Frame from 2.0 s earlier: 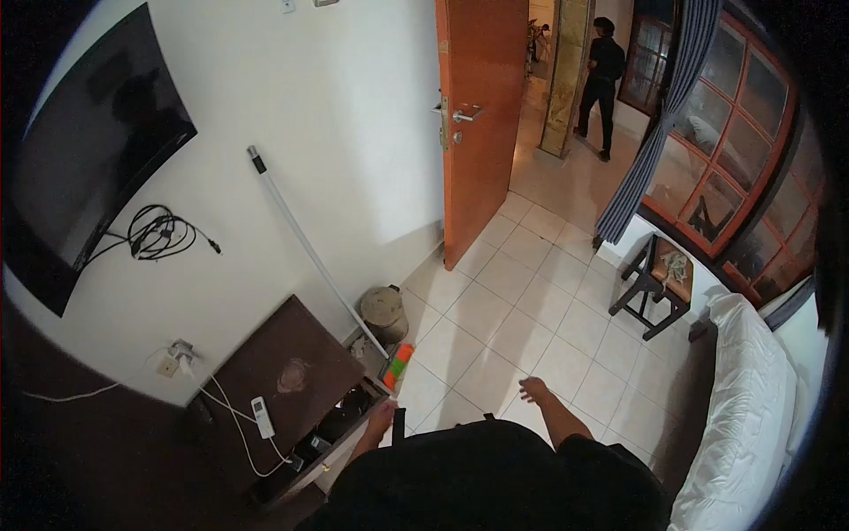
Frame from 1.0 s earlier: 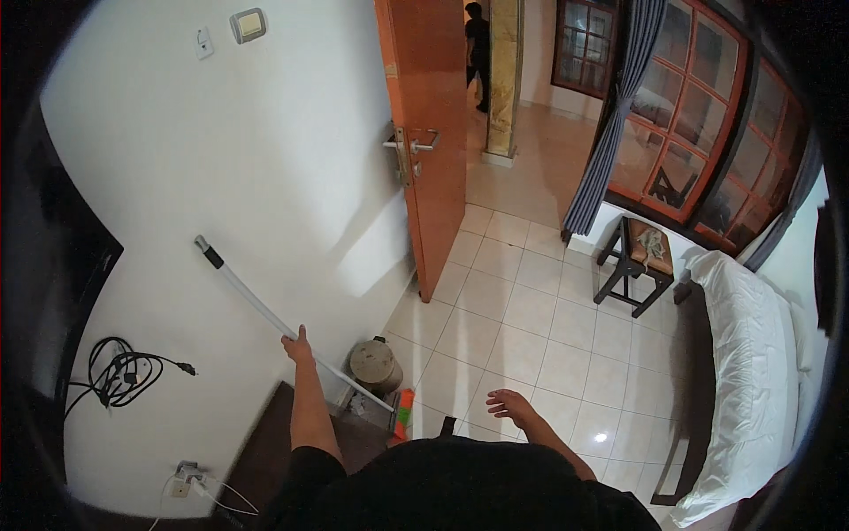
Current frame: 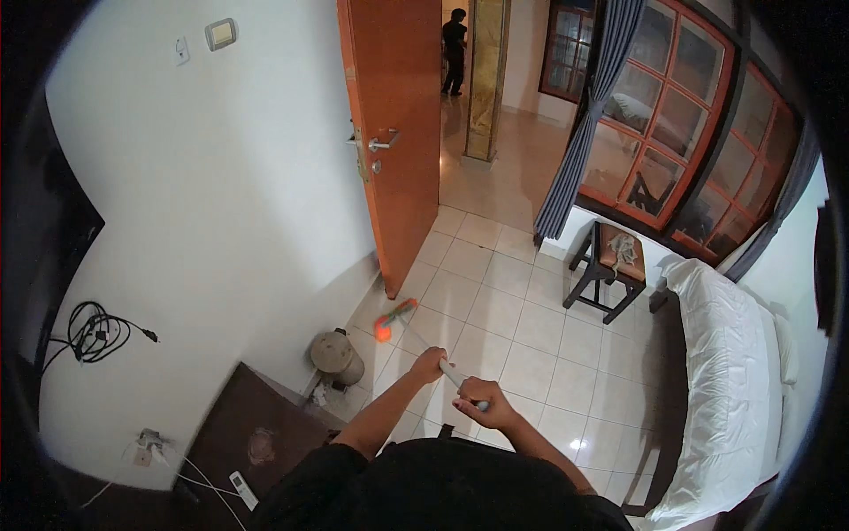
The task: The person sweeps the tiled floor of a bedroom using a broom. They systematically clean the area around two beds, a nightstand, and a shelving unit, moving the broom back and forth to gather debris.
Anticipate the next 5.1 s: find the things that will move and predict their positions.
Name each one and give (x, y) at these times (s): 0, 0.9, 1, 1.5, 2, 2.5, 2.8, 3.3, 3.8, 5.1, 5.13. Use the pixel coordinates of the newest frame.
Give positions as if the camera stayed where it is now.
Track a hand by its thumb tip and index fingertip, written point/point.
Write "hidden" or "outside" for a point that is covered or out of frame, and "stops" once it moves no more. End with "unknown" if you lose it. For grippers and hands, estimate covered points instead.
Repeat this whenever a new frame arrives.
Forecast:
orange and green broom with a gray handle: (426, 348) (435, 356) (438, 364) (476, 402) (451, 366) (473, 365) (470, 352) (500, 370) (456, 296) (500, 293) (500, 286)
left hand: (453, 367)/(443, 363) (472, 378)/(461, 374) (478, 382)/(465, 378) (519, 409)/(512, 402) (491, 382)/(484, 372) (517, 386)/(513, 379) (501, 377)/(500, 364) (546, 387)/(539, 378) (488, 307)/(485, 300) (530, 313)/(525, 308) (527, 305)/(523, 300)
right hand: (454, 404)/(469, 408) (492, 402)/(496, 409) (499, 408)/(504, 414) (568, 446)/(579, 441) (518, 393)/(517, 400) (559, 407)/(568, 414) (535, 390)/(538, 400) (600, 377)/(605, 376) (512, 276)/(512, 292) (573, 248)/(576, 267) (566, 252)/(569, 269)

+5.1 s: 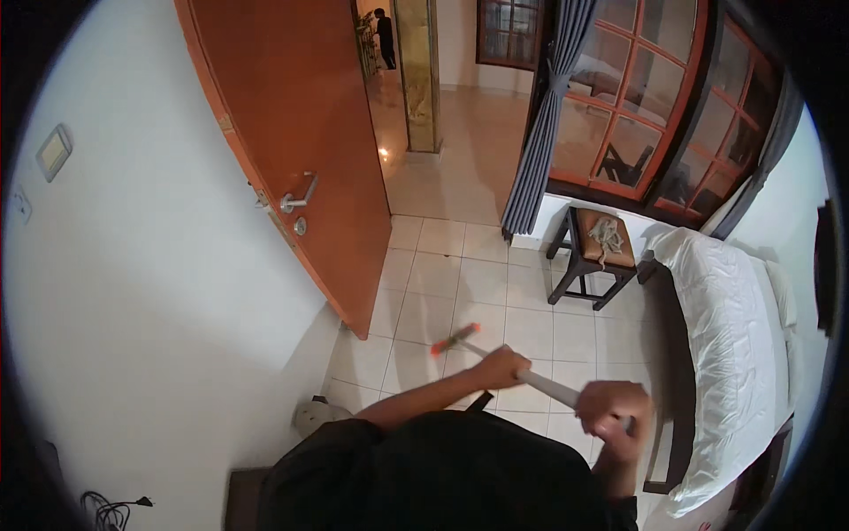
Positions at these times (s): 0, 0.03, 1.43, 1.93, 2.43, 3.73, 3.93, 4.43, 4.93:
orange and green broom with a gray handle: (483, 354) (482, 343) (432, 315) (394, 283) (411, 319) (449, 238) (440, 211) (461, 226) (408, 190)
left hand: (523, 380)/(517, 376) (518, 369)/(512, 364) (479, 352)/(477, 344) (441, 333)/(439, 324) (457, 367)/(457, 362) (489, 289)/(489, 284) (459, 253)/(460, 244) (504, 285)/(498, 280) (438, 231)/(434, 223)
right hand: (596, 421)/(596, 429) (582, 404)/(584, 413) (478, 333)/(484, 352) (405, 340)/(414, 348) (425, 346)/(433, 352) (507, 256)/(513, 265) (466, 237)/(469, 244) (490, 176)/(499, 191) (429, 198)/(433, 202)

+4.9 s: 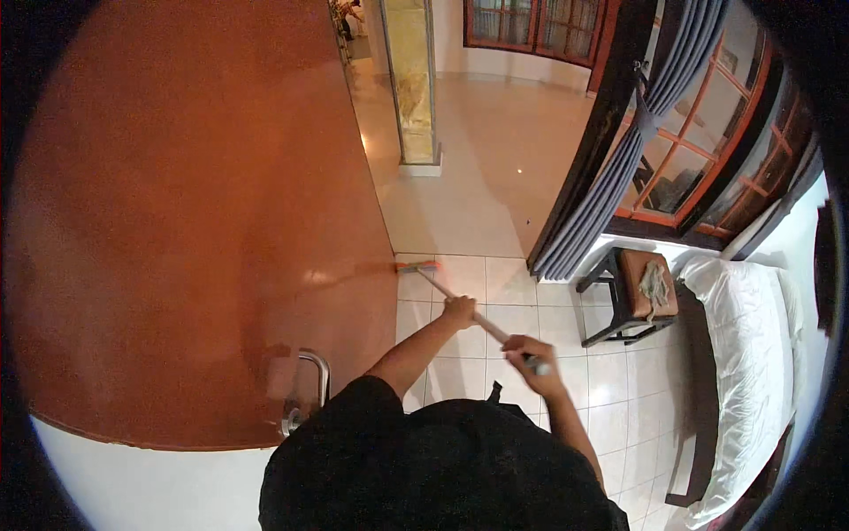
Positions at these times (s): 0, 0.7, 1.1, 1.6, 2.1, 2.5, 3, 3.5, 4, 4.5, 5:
orange and green broom with a gray handle: (446, 292) (563, 391) (554, 355) (640, 462) (590, 347) (640, 393) (613, 354) (634, 421) (616, 492) (629, 504) outside
left hand: (480, 324)/(472, 312) (584, 434)/(576, 426) (544, 394)/(546, 387) (609, 506)/(603, 497) (550, 387)/(557, 383) (604, 456)/(603, 449) (567, 398)/(571, 398) (571, 475)/(577, 475) (551, 527)/(552, 529) outside outside
right hand: (509, 358)/(515, 361) (612, 491)/(622, 478) (597, 455)/(599, 453) outside (600, 448)/(603, 446) (689, 490)/(679, 500) (621, 425)/(622, 436) outside outside unknown

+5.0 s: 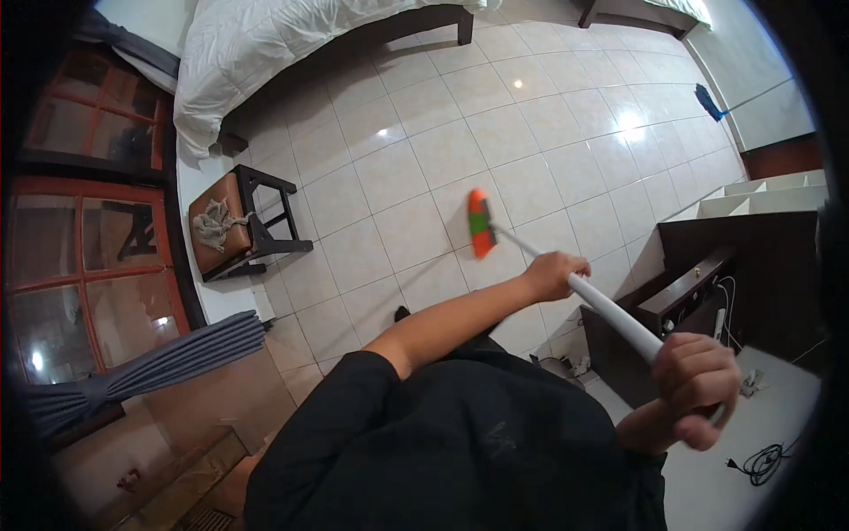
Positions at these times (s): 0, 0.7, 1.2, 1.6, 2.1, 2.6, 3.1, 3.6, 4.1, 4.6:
orange and green broom with a gray handle: (531, 252) (314, 212) (283, 187) (285, 168) (252, 90) (243, 108) (190, 97) (196, 86) (197, 111) (208, 84)
left hand: (574, 282)/(582, 276) (392, 245)/(399, 235) (380, 216)/(390, 208) (374, 194)/(381, 185) (327, 102)/(331, 97) (299, 113)/(297, 108) (253, 90)/(251, 89) (259, 73)/(258, 73) (252, 109)/(251, 110) (264, 87)/(265, 83)
right hand: (677, 429)/(678, 410) (374, 270)/(400, 283) (300, 264)/(377, 273) (252, 155)/(289, 175) outside/(331, 5) (267, 31)/(275, 31) (197, 3)/(213, 3) (169, 18)/(185, 12) (202, 53)/(207, 51) (214, 23)/(225, 22)

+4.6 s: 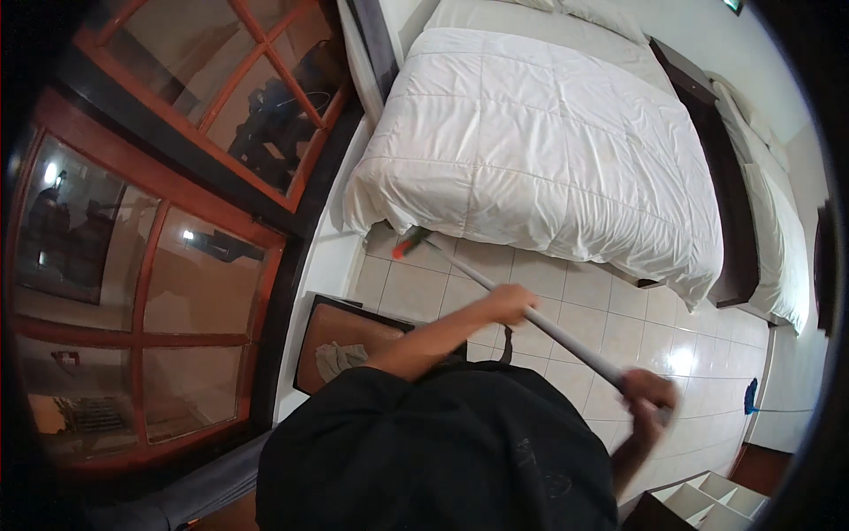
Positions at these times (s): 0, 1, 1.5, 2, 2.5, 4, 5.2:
orange and green broom with a gray handle: (483, 281) (521, 333) (649, 416) (584, 363) (644, 398) (650, 323) (613, 482)
left hand: (522, 319)/(525, 313) (528, 365)/(539, 359) (641, 443)/(649, 438) (569, 383)/(577, 382) (622, 421)/(633, 418) (613, 373)/(618, 375) (569, 488)/(569, 482)
right hand: (629, 404)/(630, 397) (619, 444)/(621, 442) (694, 526)/(696, 516) (632, 474)/(636, 471) (701, 505)/(702, 502) (733, 441)/(713, 436) outside

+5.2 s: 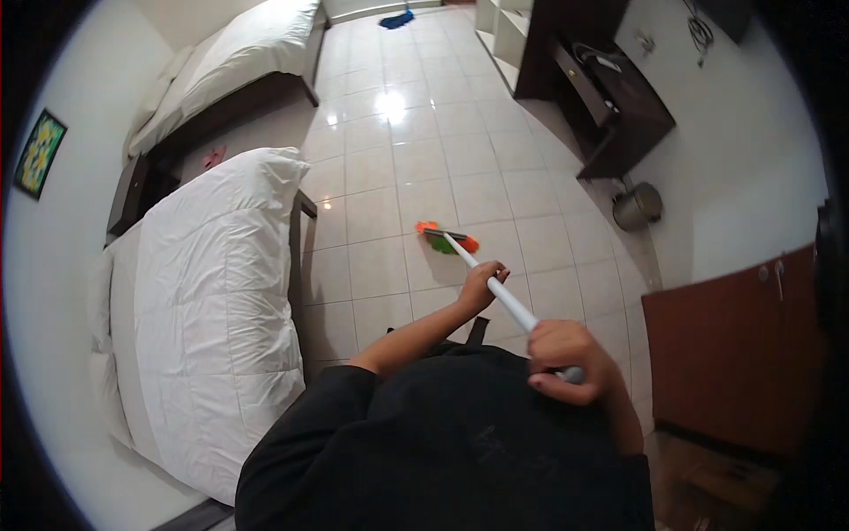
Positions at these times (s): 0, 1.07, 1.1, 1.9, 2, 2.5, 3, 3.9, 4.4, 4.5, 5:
orange and green broom with a gray handle: (471, 262) (605, 361) (612, 367) (585, 247) (608, 266) (663, 408) (679, 372) (718, 373) (726, 396) (729, 382) (739, 313)
left hand: (509, 274)/(503, 275) (606, 414)/(605, 407) (609, 422)/(609, 415) (570, 315)/(562, 306) (585, 335)/(581, 327) (612, 424)/(617, 417) (631, 408)/(631, 397) (671, 416)/(669, 410) (689, 423)/(690, 418) (689, 417)/(691, 413) (713, 355)/(708, 349)
right hand: (537, 392)/(554, 381) (686, 529)/(678, 523) outside (681, 375)/(664, 380) (705, 404)/(682, 413) (667, 407)/(665, 418) (684, 483)/(679, 482) (750, 454)/(739, 455) (744, 387)/(742, 395) (753, 394)/(750, 400) (784, 384)/(777, 390)

